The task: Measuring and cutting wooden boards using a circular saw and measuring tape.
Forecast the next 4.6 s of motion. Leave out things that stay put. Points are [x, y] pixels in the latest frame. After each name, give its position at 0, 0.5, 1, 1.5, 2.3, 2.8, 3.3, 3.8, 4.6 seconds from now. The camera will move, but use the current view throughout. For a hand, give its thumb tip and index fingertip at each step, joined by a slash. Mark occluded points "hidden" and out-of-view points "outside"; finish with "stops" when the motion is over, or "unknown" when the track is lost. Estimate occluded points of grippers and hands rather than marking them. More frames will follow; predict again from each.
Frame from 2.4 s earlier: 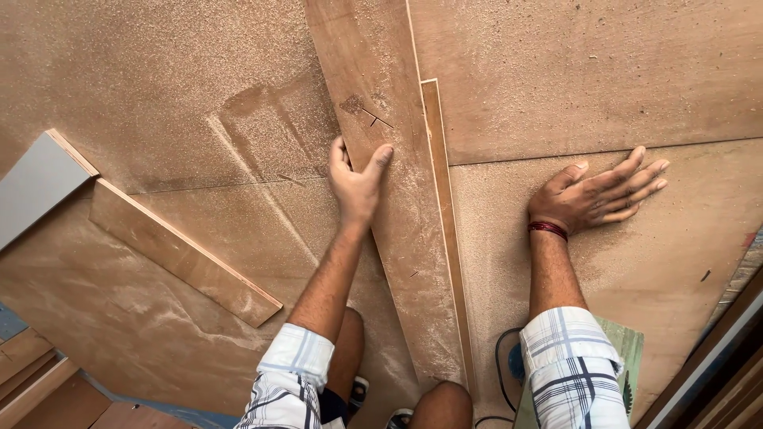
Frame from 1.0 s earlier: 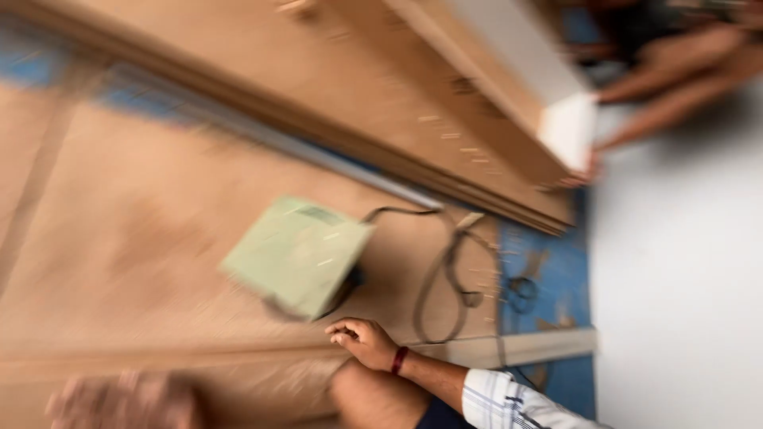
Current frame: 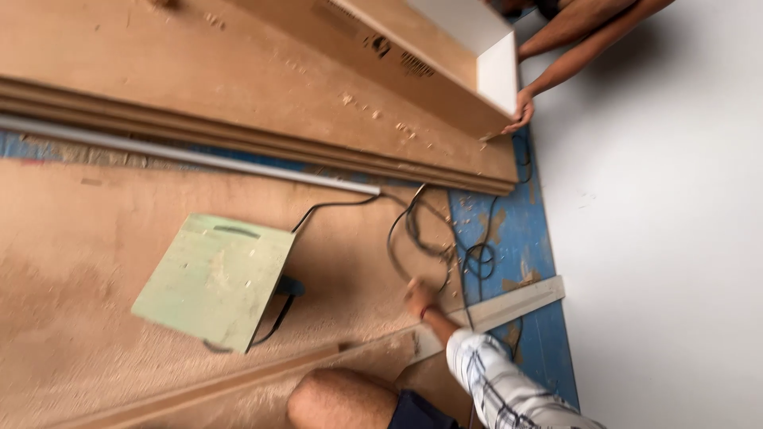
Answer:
blue circular saw with green base plate: [221, 284] [243, 268] [218, 271] [299, 283] [354, 296] [356, 296] [345, 307] [302, 315] [278, 329]
left hand: [143, 327]/[104, 333] outside outside outside outside outside outside outside outside
right hand: [407, 291]/[414, 284] [307, 256]/[297, 273] [283, 254]/[269, 257] [352, 286]/[355, 293] [405, 310]/[402, 302] [404, 309]/[408, 309] [395, 311]/[391, 308] [350, 315]/[363, 319] [328, 327]/[345, 330]

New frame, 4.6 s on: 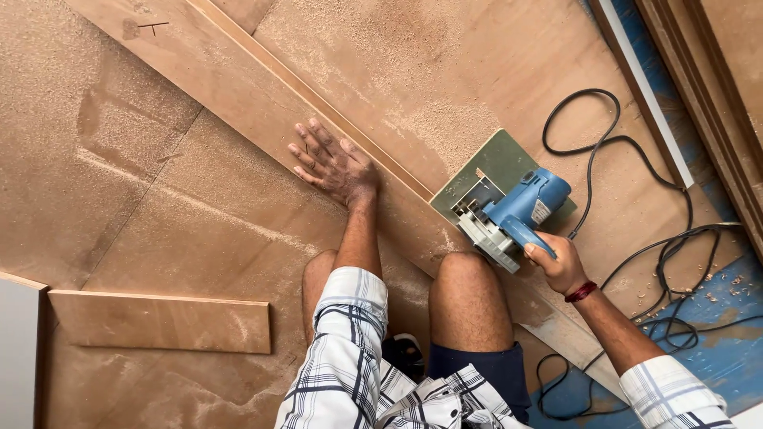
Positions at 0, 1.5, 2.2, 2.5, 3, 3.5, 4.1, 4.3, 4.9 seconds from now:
blue circular saw with green base plate: [503, 205] [447, 151] [428, 135] [419, 124] [397, 108] [377, 90] [357, 69] [345, 56] [324, 30]
right hand: [529, 243]/[531, 258] [467, 187]/[476, 207] [450, 171]/[460, 193] [438, 160]/[449, 183] [418, 138]/[429, 167] [395, 117]/[408, 147] [374, 95]/[390, 128] [364, 84]/[380, 117] [343, 63]/[359, 96]

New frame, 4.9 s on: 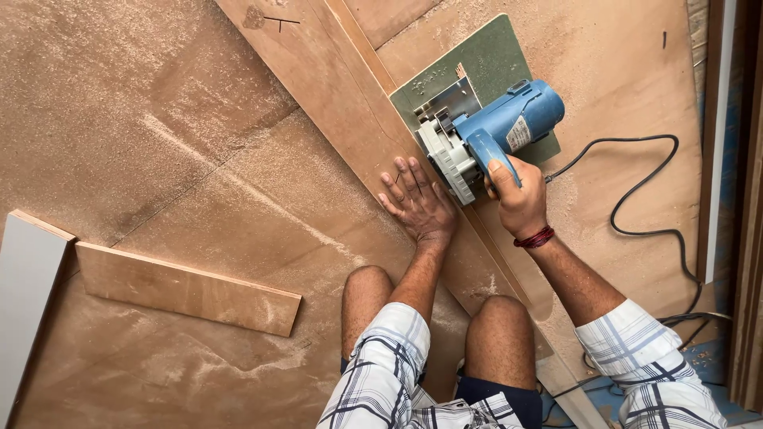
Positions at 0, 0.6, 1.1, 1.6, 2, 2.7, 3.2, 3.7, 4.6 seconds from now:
blue circular saw with green base plate: [479, 116] [457, 66] [442, 36] [427, 4] outside outside outside outside outside
right hand: [494, 160]/[490, 185] [484, 138]/[480, 166] [480, 123]/[476, 153] [472, 104]/[470, 137] [465, 86]/[462, 122] [449, 52]/[449, 93] [441, 32]/[441, 77] outside/[428, 48] outside/[415, 19]

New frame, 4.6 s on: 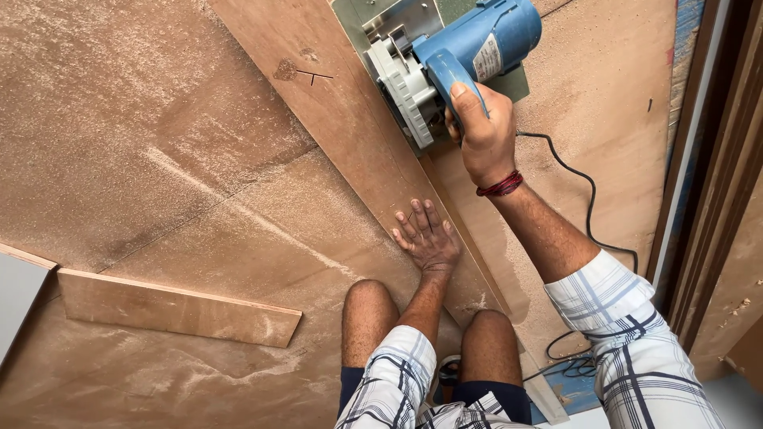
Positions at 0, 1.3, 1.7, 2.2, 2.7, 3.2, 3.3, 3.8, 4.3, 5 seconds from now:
blue circular saw with green base plate: [444, 50] [426, 27] [415, 17] outside [563, 69] [578, 153] [573, 168] [573, 175] stops
long wide plywood board with nails: [402, 203] [402, 203] [402, 203] [402, 203] [402, 203] [402, 203] [402, 203] [402, 203] [439, 243] [392, 315]
left hand: [444, 221]/[425, 201] [443, 221]/[425, 201] [444, 222]/[426, 202] [446, 224]/[425, 204] [448, 218]/[429, 196] [449, 214]/[428, 192] [449, 215]/[428, 193] [459, 216]/[439, 201] [463, 220]/[441, 212] [394, 268]/[360, 257]
right hand: [460, 84]/[453, 121] [436, 29]/[430, 71] outside/[411, 34] outside [623, 78]/[600, 87] [579, 191]/[577, 191] [573, 199]/[570, 193] [529, 300]/[533, 288] [497, 330]/[522, 317] [479, 359]/[493, 356]

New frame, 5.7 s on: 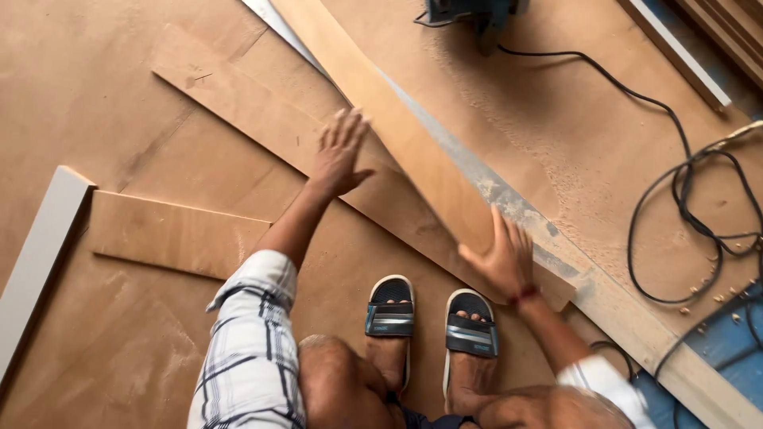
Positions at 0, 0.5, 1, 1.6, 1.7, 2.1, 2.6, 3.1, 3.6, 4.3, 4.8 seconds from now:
narrow plywood strip: [399, 131] [428, 191] [419, 225] [469, 265] [467, 264] [409, 239] [418, 238] [418, 238] [418, 238] [410, 234] [400, 234]
small blue tape measure: hidden hidden outside outside outside outside [515, 368] [449, 341] [505, 363] [526, 385] [527, 386]
left hand: [373, 178]/[365, 119] [397, 202]/[442, 158] [420, 254]/[438, 205] [376, 261]/[395, 222] [374, 255]/[395, 218] [323, 222]/[333, 183] [419, 286]/[426, 279] [449, 328]/[435, 332] [437, 283]/[428, 285] [355, 252]/[370, 196] [320, 233]/[339, 184]
right hand: [462, 250]/[498, 203] [506, 352]/[532, 316] [600, 332]/[618, 287] [553, 428]/[576, 421] [534, 426]/[567, 418] outside/[519, 428] [498, 368]/[514, 365] [445, 338]/[446, 321] [497, 352]/[499, 351] [538, 366]/[526, 367] [538, 367]/[525, 369]

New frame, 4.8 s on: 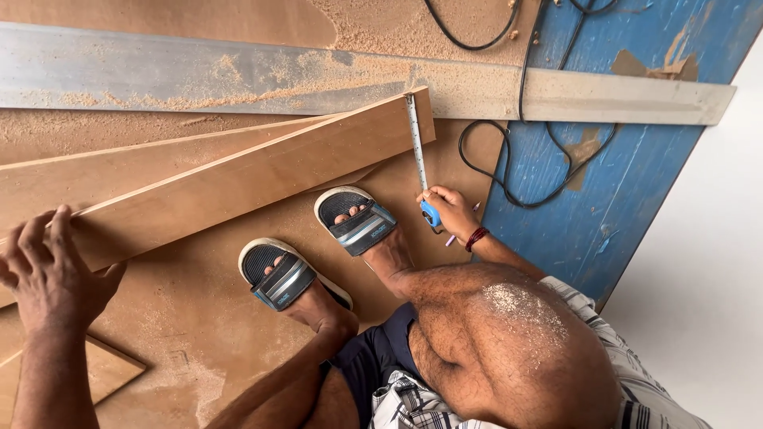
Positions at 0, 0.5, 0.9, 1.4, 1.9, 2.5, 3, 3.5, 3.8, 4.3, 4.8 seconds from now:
narrow plywood strip: [203, 194] [213, 194] [212, 195] [224, 191] [377, 123] [397, 130] [385, 136] [382, 139] [381, 141] stops
small blue tape measure: [430, 213] [430, 214] [429, 215] [427, 215] [379, 230] [334, 275] [320, 280] [311, 283] stops
left hand: [119, 275]/[57, 216] [71, 287]/outside [70, 290]/[6, 243] [68, 294]/[0, 248] [244, 205]/[211, 136] [214, 217]/[217, 209] [224, 220]/[223, 211] stops
right hand: [428, 193]/[420, 202] [428, 194]/[419, 203] [427, 194]/[419, 203] [424, 194]/[417, 202] [367, 211]/[365, 215] [310, 259]/[315, 267] [300, 263]/[304, 271] [292, 268]/[297, 273] stops

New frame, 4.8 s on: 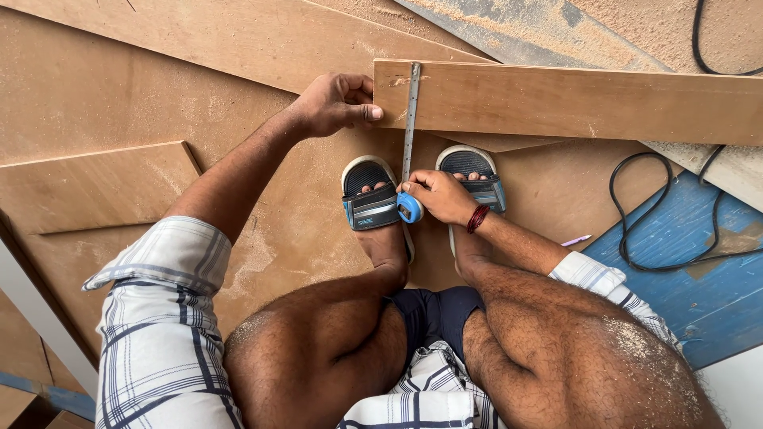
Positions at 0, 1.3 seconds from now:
small blue tape measure: [409, 207] [494, 197]
left hand: [380, 111]/[376, 100] [374, 105]/[360, 108]
right hand: [404, 185]/[402, 193] [496, 176]/[484, 178]

